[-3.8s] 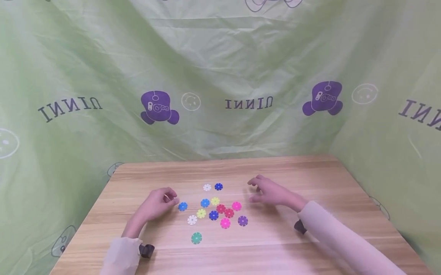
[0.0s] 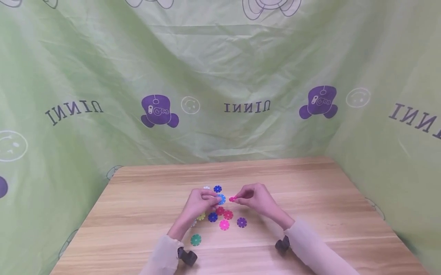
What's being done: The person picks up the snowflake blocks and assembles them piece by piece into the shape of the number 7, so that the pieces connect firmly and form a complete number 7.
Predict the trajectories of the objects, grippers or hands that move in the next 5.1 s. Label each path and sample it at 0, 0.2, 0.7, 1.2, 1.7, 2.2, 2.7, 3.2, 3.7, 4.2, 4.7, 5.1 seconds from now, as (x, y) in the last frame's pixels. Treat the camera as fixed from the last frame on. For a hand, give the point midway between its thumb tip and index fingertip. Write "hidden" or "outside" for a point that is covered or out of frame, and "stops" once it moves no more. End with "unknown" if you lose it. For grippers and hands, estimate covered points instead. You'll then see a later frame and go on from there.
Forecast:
left hand: (220, 199) (222, 199) (225, 200) (225, 201) (225, 201) (226, 201) (225, 202) (216, 193) (207, 188) (205, 187) (207, 190) (207, 191)

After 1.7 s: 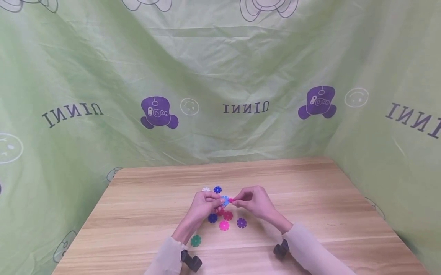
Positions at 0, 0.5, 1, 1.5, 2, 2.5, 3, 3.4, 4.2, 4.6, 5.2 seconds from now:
white snowflake block: (206, 189) (206, 189) (206, 189) (206, 189) (206, 189) (207, 191) (207, 190) (207, 190) (210, 193) (213, 195) (213, 199)
left hand: (224, 202) (225, 202) (225, 203) (216, 194) (206, 189) (205, 188) (207, 191) (206, 192) (208, 194) (211, 196) (213, 200)

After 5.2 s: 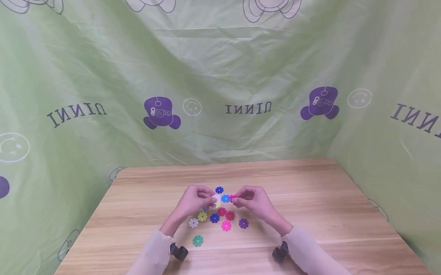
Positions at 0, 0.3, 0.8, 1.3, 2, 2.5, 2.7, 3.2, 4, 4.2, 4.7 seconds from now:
white snowflake block: (215, 199) (216, 200) (217, 202) (218, 205) (219, 206) (219, 207) (219, 206) (220, 207) (221, 200) stops
left hand: (215, 200) (215, 202) (216, 204) (218, 207) (219, 207) (218, 208) (218, 208) (219, 209) (222, 195) (220, 187) (219, 187)

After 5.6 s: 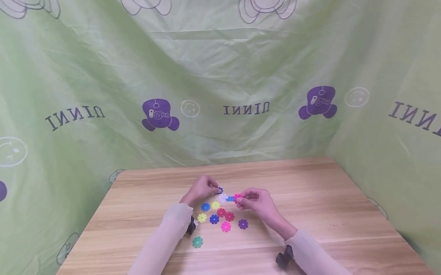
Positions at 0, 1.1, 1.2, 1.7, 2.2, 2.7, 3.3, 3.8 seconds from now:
dark blue snowflake block: (219, 190) (219, 192) (219, 193) (216, 197) stops
left hand: (219, 191) (219, 194) (219, 194) (215, 197) stops

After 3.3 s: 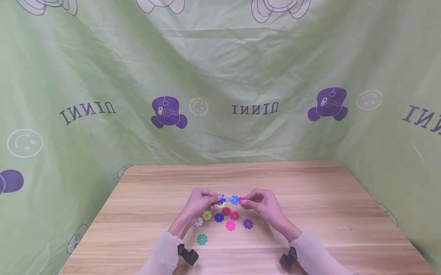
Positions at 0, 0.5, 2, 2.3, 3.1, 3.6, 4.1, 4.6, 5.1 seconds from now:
left hand: (220, 200) (220, 198) (212, 200) (212, 205) (212, 207) (211, 209) (211, 207) (211, 202) (213, 199)

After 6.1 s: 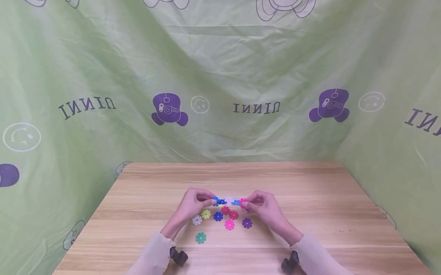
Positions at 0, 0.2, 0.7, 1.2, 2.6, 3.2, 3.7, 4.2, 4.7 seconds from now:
light blue snowflake block: (236, 202) (236, 203) (233, 208) (235, 204) (246, 190) (246, 191) (246, 192) (244, 192) (241, 193)
pink snowflake block: (243, 202) (243, 204) (240, 211) (242, 209) (250, 196) (250, 197) (250, 198) (248, 199) (244, 199)
white snowflake block: (229, 201) (229, 202) (228, 204) (230, 201) (243, 184) (242, 185) (242, 186) (241, 186) (238, 186)
dark blue snowflake block: (221, 202) (221, 202) (220, 201) (224, 198) (239, 179) (238, 180) stops
light blue snowflake block: (216, 201) (216, 202) (215, 199) (218, 194) (235, 174) stops
left hand: (216, 202) (215, 202) (215, 199) (217, 194) (221, 204) (221, 205) (220, 203) (224, 202) (225, 204)
right hand: (244, 206) (244, 206) (242, 212) (244, 209) (253, 197) (252, 198) (252, 200) (250, 200) (246, 201)

